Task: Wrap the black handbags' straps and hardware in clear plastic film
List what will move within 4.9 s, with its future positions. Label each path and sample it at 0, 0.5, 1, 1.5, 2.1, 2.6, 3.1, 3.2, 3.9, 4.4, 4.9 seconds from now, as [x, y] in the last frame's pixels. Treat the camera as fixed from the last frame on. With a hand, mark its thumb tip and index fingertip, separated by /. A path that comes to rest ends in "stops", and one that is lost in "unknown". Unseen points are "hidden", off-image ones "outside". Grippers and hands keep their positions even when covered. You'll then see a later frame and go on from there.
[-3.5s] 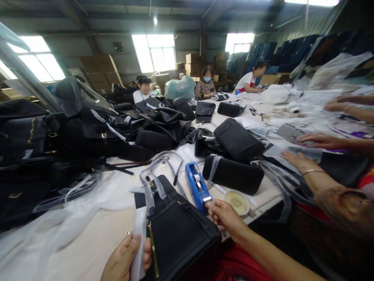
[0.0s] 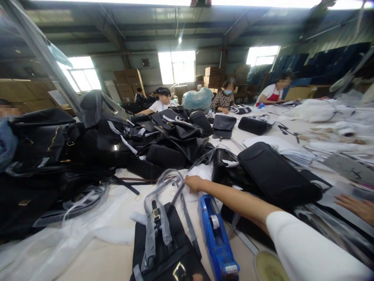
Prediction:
black handbag with film-wrapped straps: [167, 254] [167, 254] [168, 280] outside outside outside outside outside outside outside outside
translucent white wrapping film: [198, 176] [193, 184] [199, 215] outside outside outside outside outside outside outside outside
right hand: [191, 192]/[186, 185] [190, 173]/[193, 171] [200, 198]/[199, 201] outside [205, 257]/[208, 257] [208, 277]/outside outside/[194, 275] outside/[196, 275] outside/[195, 274] [213, 279]/[211, 273] [224, 268]/[218, 264]

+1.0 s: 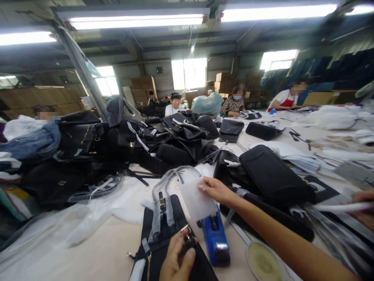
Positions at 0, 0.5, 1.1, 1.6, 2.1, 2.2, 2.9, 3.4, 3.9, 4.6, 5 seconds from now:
black handbag with film-wrapped straps: [169, 250] [171, 275] [172, 268] [175, 276] [174, 270] [174, 269] [170, 263] [169, 253] stops
translucent white wrapping film: [198, 199] [187, 239] [197, 244] [196, 261] [194, 265] [192, 263] [193, 253] [202, 255] [208, 255] [216, 260] [216, 258]
left hand: [196, 248]/[192, 233] [194, 267]/[192, 249] [190, 262]/[185, 250] [188, 257]/[190, 250] unknown
right hand: [199, 186]/[198, 189] [200, 250]/[191, 248] [198, 226]/[201, 228] [200, 238]/[202, 243] [198, 237]/[188, 233] [201, 239]/[190, 233] [197, 244]/[189, 231] [201, 233]/[201, 233] [211, 230]/[208, 230] [217, 228]/[216, 217] [212, 226]/[213, 213]

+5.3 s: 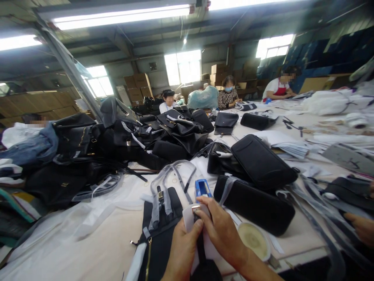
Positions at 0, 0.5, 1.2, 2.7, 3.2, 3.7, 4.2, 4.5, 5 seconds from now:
black handbag with film-wrapped straps: [165, 238] [163, 241] [162, 245] [168, 243] [171, 243] [166, 242] [161, 243] stops
translucent white wrapping film: [198, 233] [200, 233] [200, 234] [206, 218] [210, 233] [197, 240] stops
left hand: [203, 218]/[202, 206] [201, 221]/[201, 209] [199, 218]/[201, 209] [204, 223]/[207, 222] [215, 231]/[210, 220] [200, 225]/[203, 233] [197, 225]/[201, 233] [197, 225]/[202, 233] [201, 225]/[205, 230]
right hand: [202, 211]/[198, 200] [200, 212]/[200, 205] [203, 208]/[196, 204] [204, 212]/[208, 215] [216, 220]/[213, 220] [218, 216]/[219, 223] [211, 228]/[214, 236] [213, 235]/[216, 243] [209, 227]/[205, 232]

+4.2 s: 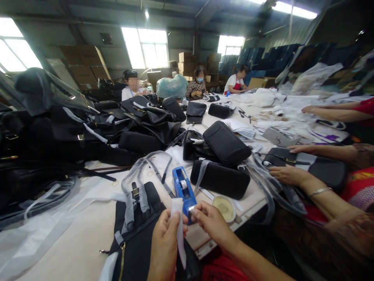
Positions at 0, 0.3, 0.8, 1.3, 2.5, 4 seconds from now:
black handbag with film-wrapped straps: [142, 242] [141, 244] [142, 242] [143, 238] [144, 251] [142, 249]
left hand: [179, 211]/[184, 217] [180, 211]/[184, 217] [184, 209]/[187, 213] [181, 208]/[187, 209] [178, 224]/[183, 218] [176, 218]/[180, 221]
right hand: [192, 209]/[195, 216] [194, 215]/[197, 221] [192, 210]/[188, 215] [184, 204]/[182, 201] [183, 223]/[176, 215] [194, 215]/[194, 222]

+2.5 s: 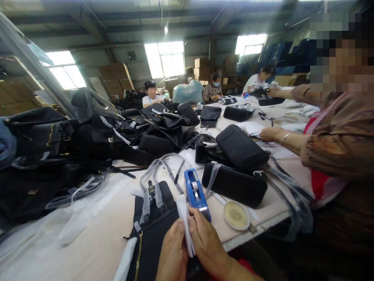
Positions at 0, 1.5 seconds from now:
right hand: [191, 219]/[185, 212] [203, 215]/[203, 222]

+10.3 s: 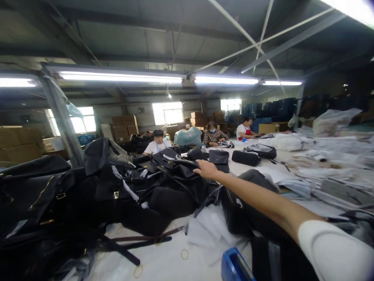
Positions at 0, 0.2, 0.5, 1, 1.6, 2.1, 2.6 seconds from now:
black handbag with gold zipper: [190, 175] [186, 176] [182, 174] outside hidden hidden outside
right hand: [195, 170]/[198, 163] [190, 171]/[194, 169] [184, 166]/[189, 166] outside outside outside outside

